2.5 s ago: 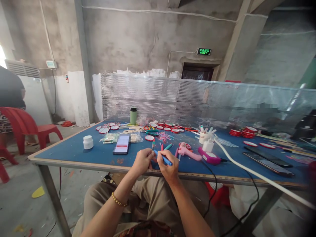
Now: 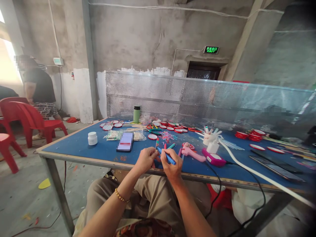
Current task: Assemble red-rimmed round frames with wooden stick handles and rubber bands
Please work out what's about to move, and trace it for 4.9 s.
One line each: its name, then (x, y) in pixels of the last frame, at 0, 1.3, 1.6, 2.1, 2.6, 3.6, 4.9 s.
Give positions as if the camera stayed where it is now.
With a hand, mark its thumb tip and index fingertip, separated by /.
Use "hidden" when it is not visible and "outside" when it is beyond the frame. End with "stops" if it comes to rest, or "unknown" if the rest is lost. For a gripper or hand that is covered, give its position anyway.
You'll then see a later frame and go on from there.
blue marker pen: (168, 157) (167, 157) (167, 157) (168, 157) (168, 157) (167, 158) (180, 175)
right hand: (163, 152)/(162, 154) (163, 152)/(162, 154) (163, 152)/(161, 153) (163, 152)/(161, 153) (163, 152)/(162, 154) (163, 153)/(161, 155) (175, 167)/(171, 162)

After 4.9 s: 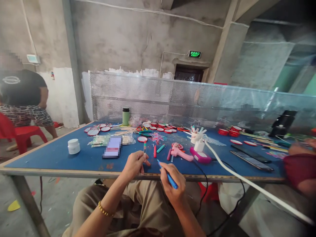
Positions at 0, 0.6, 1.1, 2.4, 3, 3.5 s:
blue marker pen: (169, 177) (167, 159) (164, 155) stops
left hand: (147, 155)/(148, 159) (148, 153)/(147, 156) (147, 148)/(145, 152) (147, 152)/(147, 152) (152, 162)/(150, 153) (151, 175)/(151, 153)
right hand: (163, 169)/(159, 165) (168, 154)/(164, 154) (168, 150)/(162, 148) (164, 160)/(159, 161) (165, 160)/(160, 158) (167, 159)/(162, 157)

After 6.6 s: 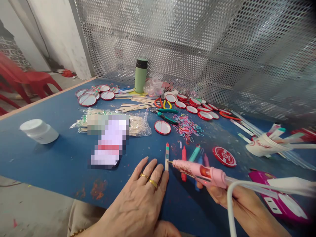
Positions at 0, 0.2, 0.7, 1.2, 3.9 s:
pink hot glue gun: hidden hidden hidden (201, 174) (267, 195)

